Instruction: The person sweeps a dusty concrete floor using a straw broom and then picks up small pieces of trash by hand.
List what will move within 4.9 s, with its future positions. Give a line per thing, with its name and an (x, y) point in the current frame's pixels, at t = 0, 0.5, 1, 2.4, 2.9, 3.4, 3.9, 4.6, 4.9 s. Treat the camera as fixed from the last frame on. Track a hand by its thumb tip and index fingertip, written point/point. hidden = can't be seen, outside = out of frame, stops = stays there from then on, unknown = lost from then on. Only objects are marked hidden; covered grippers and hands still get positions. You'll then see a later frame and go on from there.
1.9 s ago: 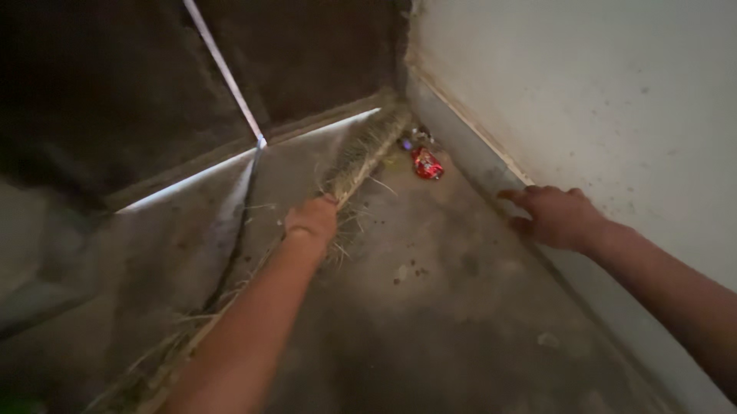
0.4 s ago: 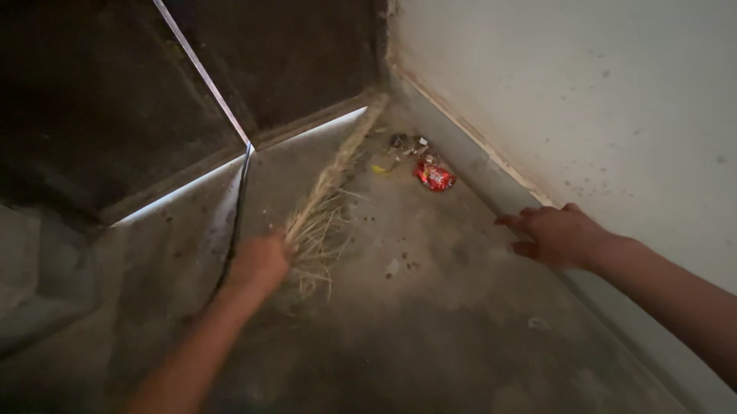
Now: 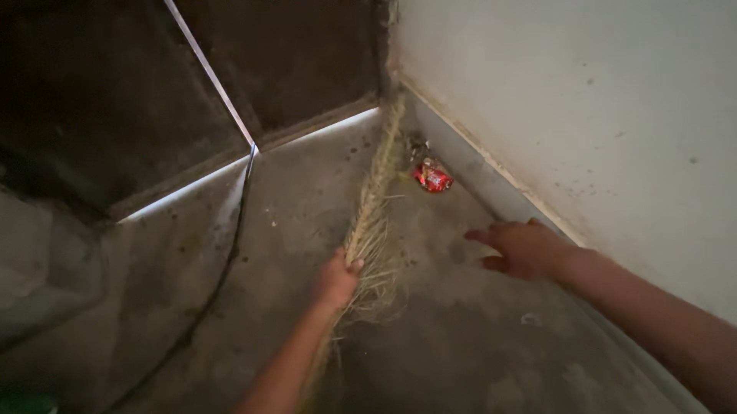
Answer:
straw broom: (357, 259) (461, 243) (491, 242) (514, 229) (443, 216) (374, 203) (348, 197) stops
red and silver foil wrapper: (433, 177) (433, 177) (433, 177) (433, 177) (433, 177) (433, 177) (433, 177) (450, 170) (443, 174)
left hand: (359, 262)/(344, 257) (435, 237)/(436, 230) (430, 261)/(412, 238) (455, 169)/(446, 142) (425, 162)/(417, 141) (387, 140)/(383, 139) (371, 178)/(372, 174) (403, 159)/(394, 160) (401, 205)/(390, 202)
right hand: (487, 265)/(470, 234) (467, 283)/(460, 235) (494, 268)/(503, 264) (517, 242)/(519, 256) (481, 254)/(475, 235) (449, 274)/(435, 246) (425, 210)/(431, 207) (439, 170)/(444, 165) (443, 180)/(443, 171)

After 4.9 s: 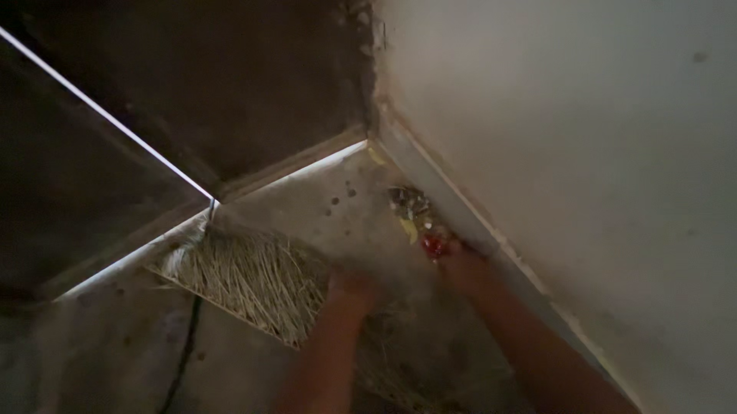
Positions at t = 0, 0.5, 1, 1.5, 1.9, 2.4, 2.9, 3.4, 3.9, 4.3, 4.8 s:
red and silver foil wrapper: (436, 245) (444, 245) (399, 224) (390, 236) (382, 255) (369, 216) (380, 228) (390, 239) (398, 256) (401, 248) (405, 249)
clump of dry leaves and debris: (409, 205) (409, 205) (409, 205) (409, 205) (409, 205) (409, 205) (415, 198) (443, 237) (409, 237) stops
left hand: (381, 291)/(370, 280) (376, 287)/(364, 279) (399, 223)/(400, 218) (379, 239)/(385, 240) (379, 250)/(382, 239) (373, 221)/(357, 197) (378, 229)/(391, 213) (388, 235)/(374, 222) (393, 241)/(385, 236) (398, 241)/(389, 244) (403, 237)/(406, 239)
right hand: (434, 262)/(436, 245) (444, 275)/(448, 264) (392, 270)/(378, 257) (395, 256)/(388, 235) (383, 279)/(387, 258) (413, 257)/(401, 210) (418, 222)/(405, 203) (443, 247)/(446, 242) (408, 239)/(409, 236) (403, 254)/(403, 242) (409, 250)/(412, 238)

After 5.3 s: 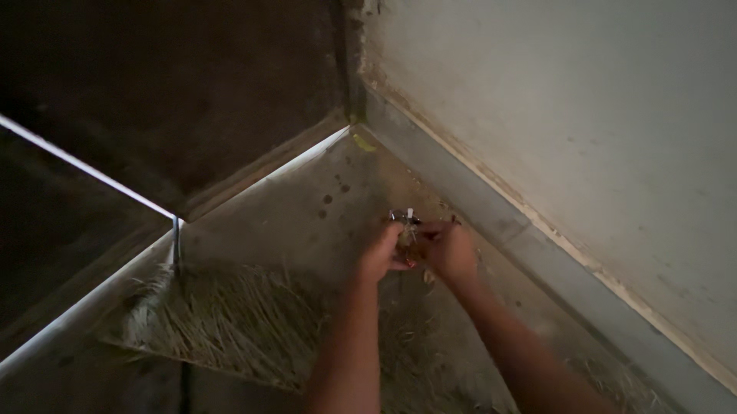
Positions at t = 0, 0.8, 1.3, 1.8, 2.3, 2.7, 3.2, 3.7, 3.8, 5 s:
red and silver foil wrapper: (404, 239) (384, 227) (366, 250) (381, 286) (397, 281) (406, 280) (408, 286) (395, 292) (393, 290) (377, 268)
clump of dry leaves and debris: (411, 232) (392, 212) (369, 235) (383, 273) (400, 272) (404, 269) (411, 283) (400, 277) (399, 279) (390, 268)
small yellow leaf: (364, 143) (364, 143) (364, 143) (364, 143) (364, 143) (364, 143) (364, 143) (364, 143) (364, 143) (369, 128)
left hand: (403, 223)/(412, 230) (386, 215)/(382, 204) (371, 233)/(368, 224) (383, 279)/(375, 260) (401, 277)/(392, 262) (409, 275)/(391, 257) (405, 272)/(399, 256) (392, 269)/(382, 263) (391, 269)/(378, 263) (374, 253)/(365, 246)
right hand: (416, 237)/(417, 231) (445, 227)/(408, 187) (419, 298)/(397, 276) (465, 300)/(468, 257) (452, 260)/(446, 254) (411, 266)/(403, 254) (423, 276)/(417, 263) (459, 254)/(465, 224) (467, 255)/(469, 222) (367, 162)/(362, 137)

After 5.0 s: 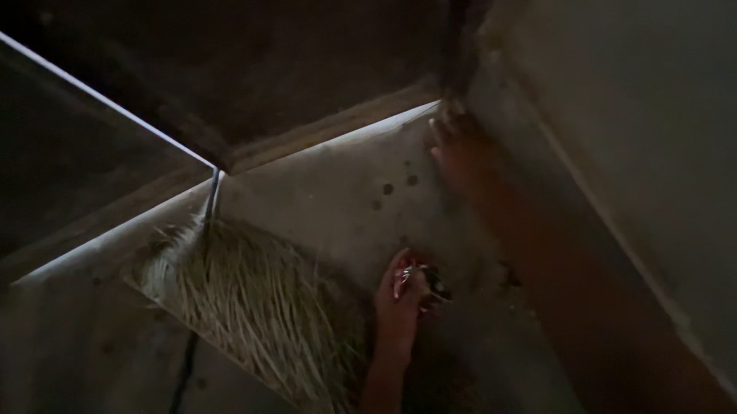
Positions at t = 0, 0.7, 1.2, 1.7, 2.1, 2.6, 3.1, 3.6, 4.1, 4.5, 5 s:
red and silver foil wrapper: (415, 287) (421, 309) (401, 297) (435, 287) (434, 295) (428, 290) (439, 283) (440, 277) (387, 276) (375, 280) (381, 287)
clump of dry leaves and debris: (427, 283) (433, 309) (415, 288) (450, 275) (450, 284) (437, 275) (445, 264) (449, 256) (394, 260) (384, 268) (390, 276)
left hand: (416, 272)/(407, 254) (417, 291)/(406, 276) (404, 266)/(395, 246) (441, 257)/(441, 257) (440, 271)/(449, 269) (427, 253)/(438, 254) (432, 246)/(453, 251) (428, 241)/(447, 243) (375, 250)/(391, 246) (365, 260)/(378, 252) (372, 267)/(385, 255)
right hand: (437, 152)/(439, 120) (499, 278)/(497, 257) (521, 331)/(509, 304) (526, 344)/(519, 312) (510, 332)/(509, 323) (472, 282)/(466, 268) (484, 289)/(472, 268) (506, 289)/(500, 261) (522, 356)/(569, 317) (463, 283)/(469, 253) (448, 270)/(451, 262)

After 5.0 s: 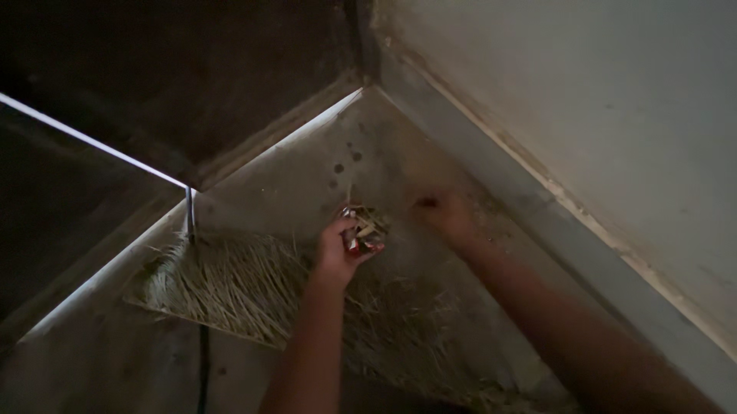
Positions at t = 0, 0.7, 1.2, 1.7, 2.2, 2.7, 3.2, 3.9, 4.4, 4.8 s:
red and silver foil wrapper: (363, 236) (395, 229) (395, 239) (397, 232) (395, 219) (412, 228) (423, 218) (381, 208) (379, 215) (377, 214)
clump of dry leaves and debris: (367, 225) (400, 212) (401, 224) (402, 219) (398, 209) (414, 216) (424, 205) (382, 191) (381, 207) (380, 205)
left hand: (350, 220)/(359, 211) (392, 206)/(397, 205) (394, 216)/(400, 216) (386, 210)/(392, 200) (358, 199)/(390, 192) (373, 203)/(406, 198) (376, 188)/(417, 178) (346, 177)/(368, 181) (357, 196)/(373, 195) (354, 194)/(370, 190)
right hand: (413, 210)/(415, 205) (473, 212)/(475, 199) (456, 236)/(457, 221) (463, 261)/(483, 210) (427, 187)/(435, 179) (438, 143)/(439, 175) (436, 140)/(414, 156) (478, 239)/(482, 187) (442, 226)/(465, 188) (440, 174)/(451, 148)

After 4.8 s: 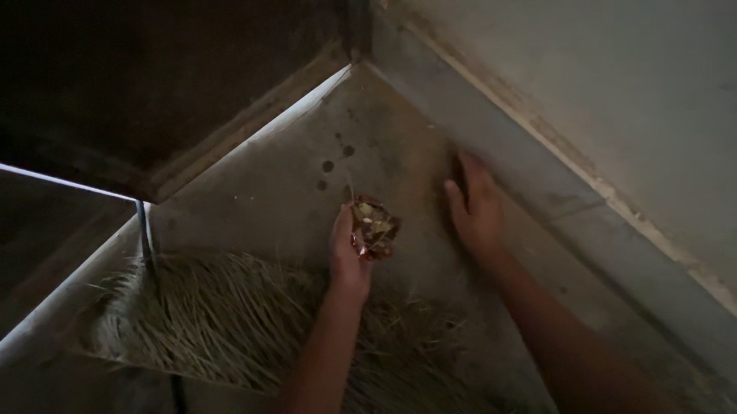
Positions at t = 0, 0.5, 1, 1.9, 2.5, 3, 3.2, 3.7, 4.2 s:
red and silver foil wrapper: (372, 232) (369, 234) (370, 235) (395, 250) (424, 246) (414, 249) (380, 248) (360, 261) (356, 267)
clump of dry leaves and debris: (374, 221) (372, 222) (374, 226) (404, 238) (428, 231) (418, 233) (384, 235) (363, 249) (358, 261)
left hand: (342, 210)/(361, 201) (339, 212)/(358, 206) (340, 214)/(362, 205) (367, 219)/(392, 218) (387, 207)/(431, 208) (372, 214)/(411, 216) (342, 223)/(377, 219) (319, 239)/(355, 231) (321, 250)/(349, 237)
right hand: (449, 182)/(463, 148) (455, 264)/(493, 212) (393, 197)/(400, 160) (482, 169)/(475, 200) (488, 151)/(462, 188) (436, 209)/(446, 157) (473, 249)/(505, 192) (446, 284)/(484, 235) (419, 214)/(449, 172)

